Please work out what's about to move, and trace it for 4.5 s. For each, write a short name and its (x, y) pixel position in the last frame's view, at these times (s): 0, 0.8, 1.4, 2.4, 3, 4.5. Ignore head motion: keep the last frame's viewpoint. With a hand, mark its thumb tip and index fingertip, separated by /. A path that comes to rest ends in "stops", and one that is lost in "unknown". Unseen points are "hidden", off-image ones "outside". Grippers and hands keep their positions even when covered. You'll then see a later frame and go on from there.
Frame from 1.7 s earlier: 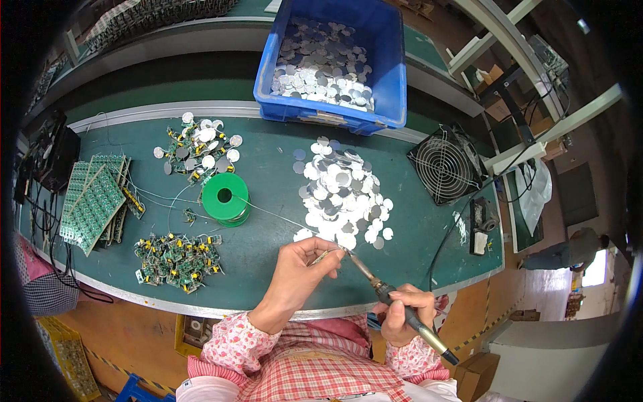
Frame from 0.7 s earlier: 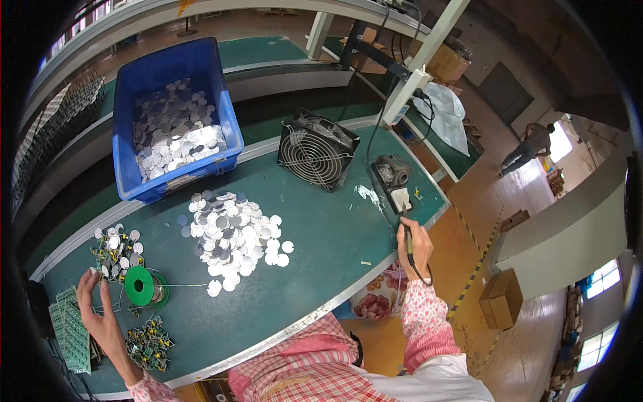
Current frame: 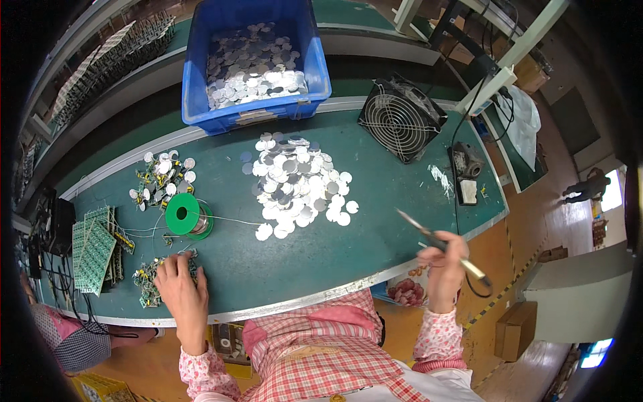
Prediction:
soldering iron: (442, 245) (363, 217) (356, 244) (359, 250) (363, 250) (357, 277)
small green circuit board: hidden hidden (266, 275) (300, 277) (302, 273) (281, 250)
white disc: hidden (341, 220) (327, 254) (331, 266) (334, 266) (310, 231)
left hand: (193, 268)/(188, 252) (258, 267)/(252, 251) (271, 273)/(264, 263) (319, 271)/(316, 265) (322, 267)/(322, 261) (301, 237)/(303, 234)
right hand: (451, 240)/(435, 237) (341, 224)/(349, 213) (333, 258)/(341, 244) (338, 266)/(346, 253) (341, 267)/(349, 257) (350, 283)/(359, 269)

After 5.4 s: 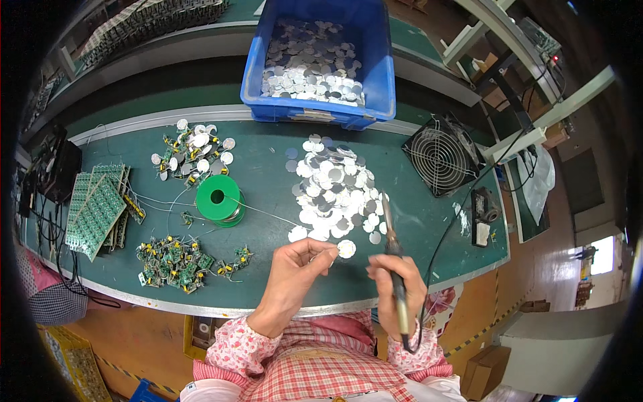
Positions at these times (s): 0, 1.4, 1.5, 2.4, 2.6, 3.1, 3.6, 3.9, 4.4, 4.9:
soldering iron: (396, 262) (378, 258) (376, 259) (408, 264) (403, 286) (389, 292) (374, 297) (382, 295) stops
small green circuit board: (314, 257) (332, 274) (331, 275) (318, 252) (310, 240) (313, 246) stops
white disc: (346, 248) (356, 270) (353, 270) (339, 245) (330, 231) (334, 235) stops
left hand: (336, 253)/(338, 251) (348, 279)/(345, 277) (348, 278)/(345, 276) (335, 256)/(333, 253) (327, 238)/(327, 238) (331, 243)/(334, 242) stops
right hand: (371, 270)/(382, 254) (360, 270)/(364, 257) (359, 270)/(363, 258) (388, 268)/(393, 256) (403, 284)/(402, 271) (386, 291)/(386, 280) (368, 296)/(368, 282) (374, 293)/(374, 282) (374, 292)/(376, 280) (376, 298)/(378, 287)

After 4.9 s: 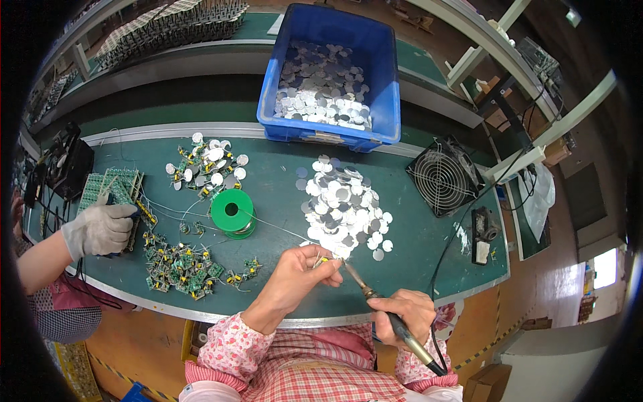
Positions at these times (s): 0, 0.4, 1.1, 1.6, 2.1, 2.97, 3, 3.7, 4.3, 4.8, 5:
soldering iron: (384, 307) (402, 305) (372, 260) (341, 241) (362, 262) (366, 265) (367, 263) (381, 271) (385, 291) (381, 292) (389, 285)
small green circuit board: (321, 261) (324, 276) hidden hidden hidden hidden hidden hidden hidden hidden hidden
white disc: (342, 252) (346, 268) hidden hidden hidden hidden hidden hidden hidden hidden hidden
small green circuit board: hidden hidden hidden (284, 263) (284, 263) (284, 263) (284, 263) (336, 279) (346, 306) (340, 298) (340, 299)
white disc: hidden hidden hidden (321, 256) (334, 268) stops
left hand: (338, 260)/(340, 258) (342, 278)/(342, 275) (260, 276)/(262, 260) (208, 242)/(198, 234) (212, 206)/(206, 199) (237, 242)/(232, 232) (252, 262)/(247, 252) (334, 287)/(328, 274) (348, 309)/(345, 297) (340, 288)/(341, 285) (342, 295)/(344, 293)
right hand: (379, 309)/(381, 299) (400, 305)/(400, 293) (352, 261)/(357, 253) (320, 255)/(327, 245) (345, 269)/(346, 260) (352, 267)/(351, 259) (353, 265)/(353, 258) (349, 277)/(362, 271) (352, 297)/(368, 290) (344, 303)/(364, 294) (355, 292)/(375, 284)

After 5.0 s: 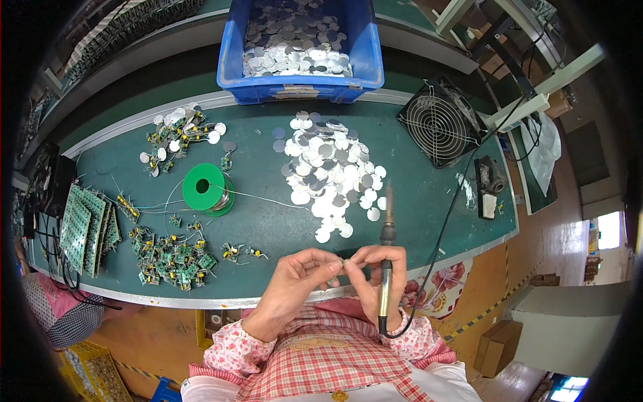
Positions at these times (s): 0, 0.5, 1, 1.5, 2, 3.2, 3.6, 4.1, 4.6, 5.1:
soldering iron: (387, 250) (376, 242) (385, 226) (397, 243) hidden (380, 276) (376, 276) (383, 229) (382, 230) (387, 239)
small green circuit board: (334, 269) (316, 260) (316, 264) (321, 267) (320, 266) hidden hidden hidden (333, 260) (331, 260)
white disc: (346, 230) (346, 230) (347, 242) (351, 260) hidden (332, 223) (329, 223) (338, 229) (356, 244) (362, 251)
left hand: (336, 265)/(339, 262) (327, 253)/(327, 250) (333, 258)/(329, 254) (340, 263)/(339, 255) (340, 261)/(341, 253) (325, 222)/(327, 218) (325, 223)/(328, 218) (324, 232)/(328, 229) (344, 257)/(347, 254) (351, 263)/(348, 259)
right hand: (350, 260)/(371, 251) (349, 249)/(357, 244) (352, 238)/(366, 229) (357, 258)/(377, 248) unknown

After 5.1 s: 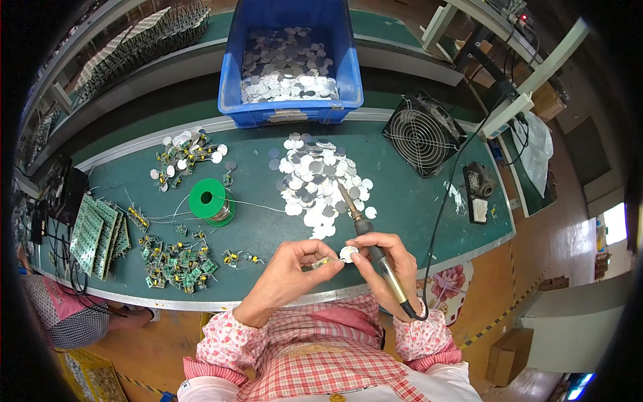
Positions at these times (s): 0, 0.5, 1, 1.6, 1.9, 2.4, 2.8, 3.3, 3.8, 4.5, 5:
soldering iron: (370, 241) (378, 242) (371, 231) (350, 226) (351, 220) (383, 260) (363, 274) (355, 275) (398, 266) (346, 250) (359, 257)
small green circuit board: (320, 263) (330, 266) (325, 257) (308, 253) (310, 245) (295, 235) (295, 234) (296, 235) (214, 182) hidden hidden
white disc: (349, 254) (357, 256) (351, 246) (332, 241) (334, 234) (314, 230) (315, 229) (316, 230) (230, 157) hidden hidden
small green circuit board: (253, 259) (253, 259) (253, 259) (253, 259) (253, 259) (253, 259) (253, 259) (253, 259) (253, 259) (291, 252) (315, 269)
left hand: (339, 266)/(336, 263) (348, 267)/(345, 265) (340, 259)/(340, 256) (322, 255)/(321, 249) (323, 247)/(323, 241) (312, 233)/(313, 228) (313, 230)/(314, 225) (312, 232)/(314, 228) (230, 187)/(218, 171) (291, 259)/(290, 250) (326, 271)/(323, 257)
right hand: (354, 255)/(359, 238) (366, 256)/(369, 240) (357, 246)/(361, 230) (339, 241)/(339, 223) (337, 235)/(340, 217) (378, 255)/(385, 246) (361, 273)/(361, 259) (352, 277)/(354, 263) (399, 260)/(399, 248) (319, 263)/(329, 244) (334, 265)/(340, 256)

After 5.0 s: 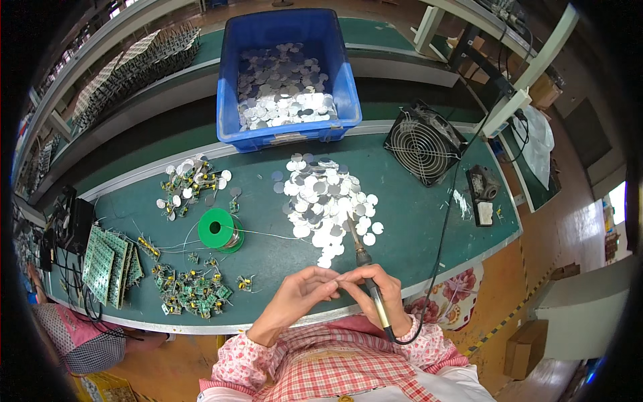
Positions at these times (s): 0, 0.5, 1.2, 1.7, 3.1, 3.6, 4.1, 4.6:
soldering iron: (368, 272) (357, 239) (369, 238) (375, 251) (369, 287) (367, 287) (380, 261) (365, 246)
small green circuit board: (327, 286) (310, 277) (310, 270) (318, 274) (301, 259) (299, 260) (300, 261) (320, 273)
white disc: hidden (340, 246) (344, 252) (347, 264) (324, 251) (322, 252) (326, 250) (343, 259)
left hand: (337, 288)/(333, 274) (321, 280)/(322, 274) (329, 261)/(325, 259) (337, 266)/(337, 258) (317, 245)/(321, 244) (317, 245)/(320, 243) (317, 247)/(321, 245) (336, 270)/(337, 267)
right hand: (345, 282)/(350, 272) (342, 251)/(347, 240) (350, 253)/(354, 240) (357, 263)/(357, 252) (366, 286)/(364, 277) (361, 285)/(360, 276) (369, 264)/(372, 248) (348, 258)/(353, 241)

